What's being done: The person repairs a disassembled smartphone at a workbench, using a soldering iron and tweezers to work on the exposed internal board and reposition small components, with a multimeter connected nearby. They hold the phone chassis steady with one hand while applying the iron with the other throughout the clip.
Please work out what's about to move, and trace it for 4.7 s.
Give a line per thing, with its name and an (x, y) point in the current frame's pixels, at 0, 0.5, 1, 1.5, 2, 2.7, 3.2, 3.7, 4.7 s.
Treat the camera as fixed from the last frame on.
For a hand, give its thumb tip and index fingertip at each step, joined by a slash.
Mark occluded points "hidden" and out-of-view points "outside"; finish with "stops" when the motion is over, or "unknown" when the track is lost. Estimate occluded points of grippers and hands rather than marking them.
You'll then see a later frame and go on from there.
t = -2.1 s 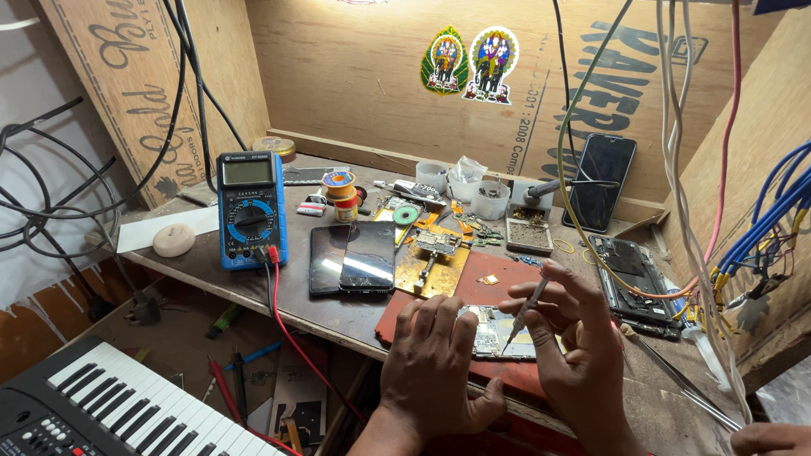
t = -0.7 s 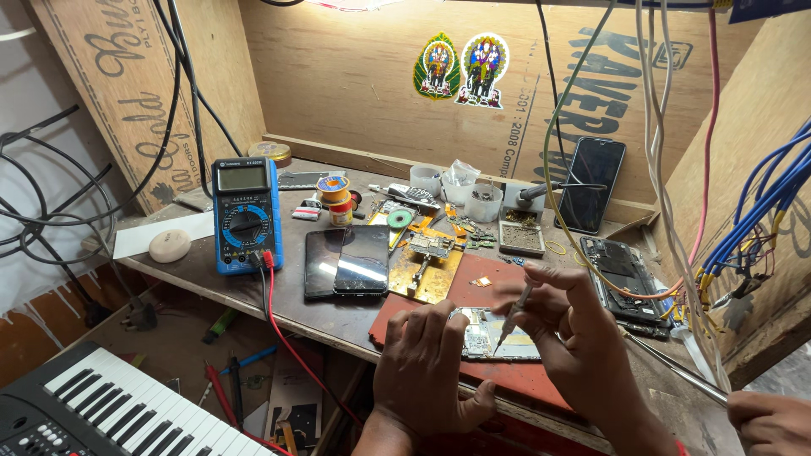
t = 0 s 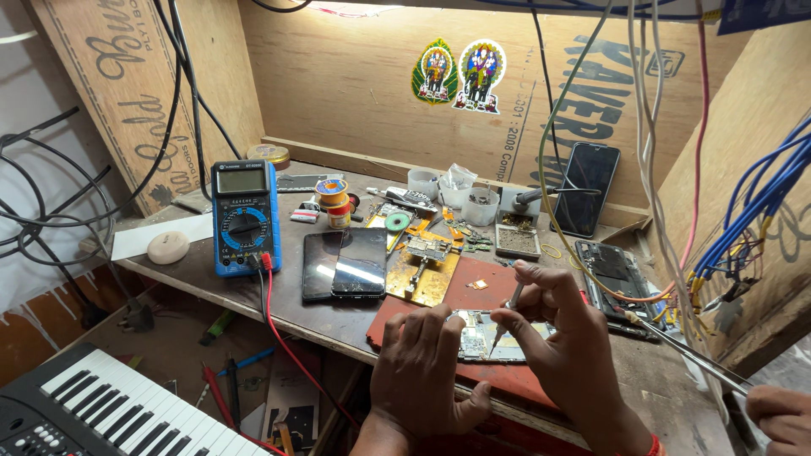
silver precision screwdriver with pink cap: (509, 308) (554, 255) (529, 263) (506, 262) (511, 262) (507, 303) (481, 316) (485, 313) (487, 311)
right hand: (500, 317)/(520, 274) (544, 279)/(550, 242) (520, 271)/(523, 267) (500, 271)/(503, 265) (503, 266)/(507, 265) (494, 310)/(499, 314) (470, 321)/(472, 314) stops

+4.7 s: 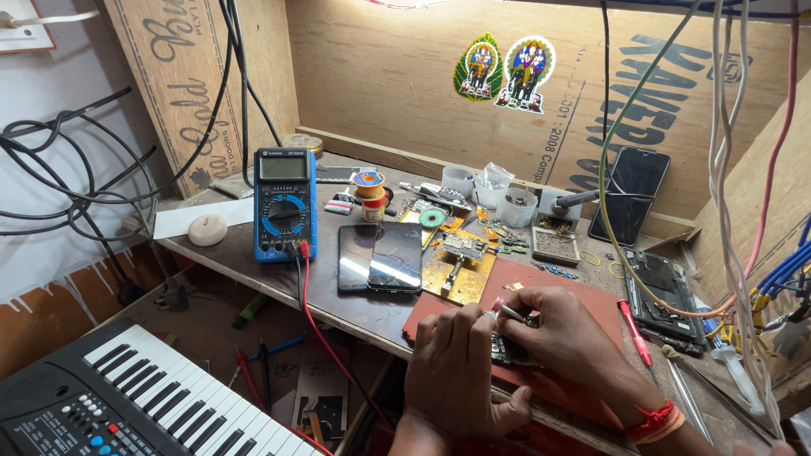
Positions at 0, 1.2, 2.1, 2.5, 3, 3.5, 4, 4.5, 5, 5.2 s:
silver precision screwdriver with pink cap: (517, 315) (518, 313) (519, 309) (521, 306) (520, 304) (528, 292) (557, 278) (529, 286) stops
right hand: (502, 321)/(503, 321) (497, 324)/(503, 326) (497, 324)/(506, 326) (495, 327)/(507, 328) (496, 326)/(507, 322) (522, 299)/(510, 297) (552, 275)/(559, 262) (531, 274)/(540, 264) stops

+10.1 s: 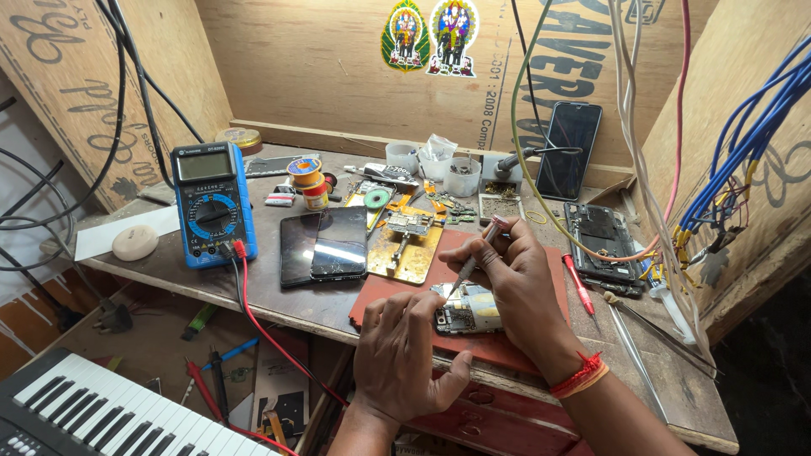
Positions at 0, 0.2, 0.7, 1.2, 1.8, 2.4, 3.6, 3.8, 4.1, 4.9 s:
silver precision screwdriver with pink cap: (473, 260) (473, 260) (480, 261) (512, 250) (474, 285) (465, 277) (472, 273) (472, 275) (466, 286) (469, 277)
left hand: (468, 352)/(439, 298) (467, 351)/(437, 298) (467, 353)/(437, 297) (466, 354)/(436, 297) (451, 343)/(428, 288) (390, 273)/(380, 246) (395, 272)/(384, 247) stops
right hand: (479, 237)/(480, 233) (482, 236)/(483, 233) (486, 238)/(487, 239) (510, 231)/(506, 235) (465, 297)/(465, 296) (450, 301)/(461, 295) (455, 288)/(457, 290) (454, 289)/(456, 287) (451, 299)/(458, 292) (455, 285)/(466, 289)

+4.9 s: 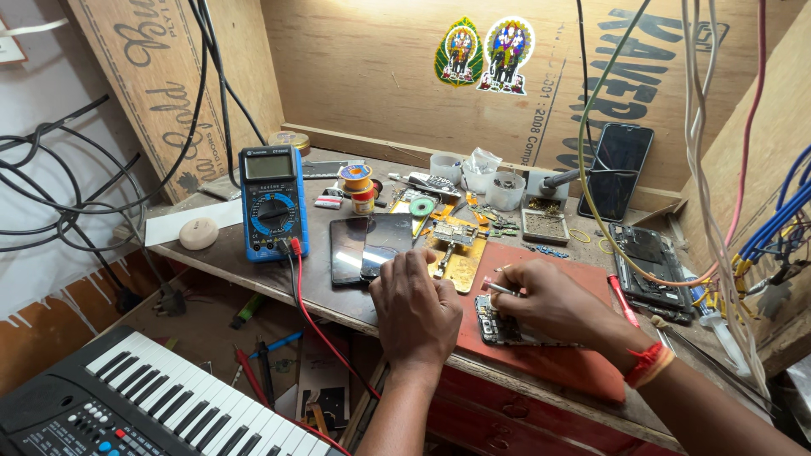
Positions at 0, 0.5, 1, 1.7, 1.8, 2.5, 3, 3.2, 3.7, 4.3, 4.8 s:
silver precision screwdriver with pink cap: (506, 291) (505, 297) (492, 289) (513, 286) (503, 294) (495, 312) (500, 315) (513, 304) (509, 302) (507, 304) (523, 275)
right hand: (491, 298)/(502, 303) (492, 307)/(498, 309) (493, 310)/(519, 305) (497, 300)/(497, 302) (491, 308)/(492, 302) (508, 320)/(491, 315) (503, 328)/(497, 306) (506, 318)/(502, 301) (495, 311)/(496, 302) (491, 318)/(495, 307) (508, 295)/(515, 297)

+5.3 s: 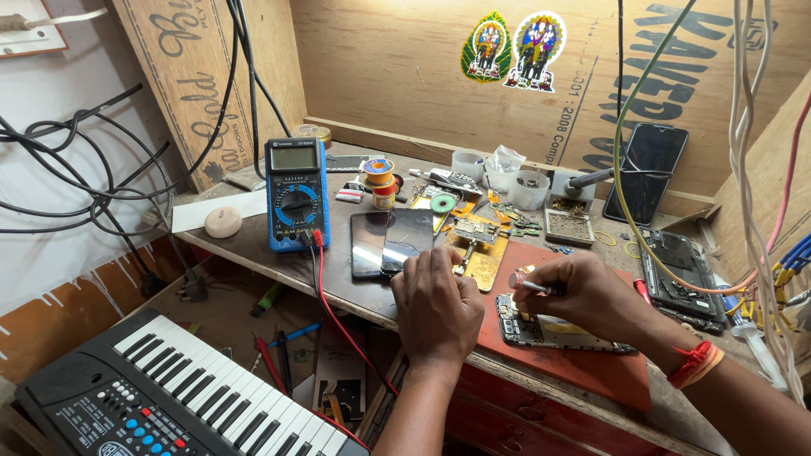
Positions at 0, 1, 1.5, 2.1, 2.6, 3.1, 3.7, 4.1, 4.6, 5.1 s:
silver precision screwdriver with pink cap: (535, 286) (522, 295) (520, 294) (514, 300) (517, 312) (521, 299) (524, 306) (520, 310) (513, 304) (510, 290)
right hand: (525, 301)/(516, 294) (514, 315)/(516, 305) (518, 312)/(512, 300) (519, 315)/(507, 308) (531, 313)/(512, 309) (525, 310)/(514, 300) (526, 316)/(515, 302) (526, 322)/(509, 304) (522, 311)/(507, 303) (515, 306)/(519, 302)

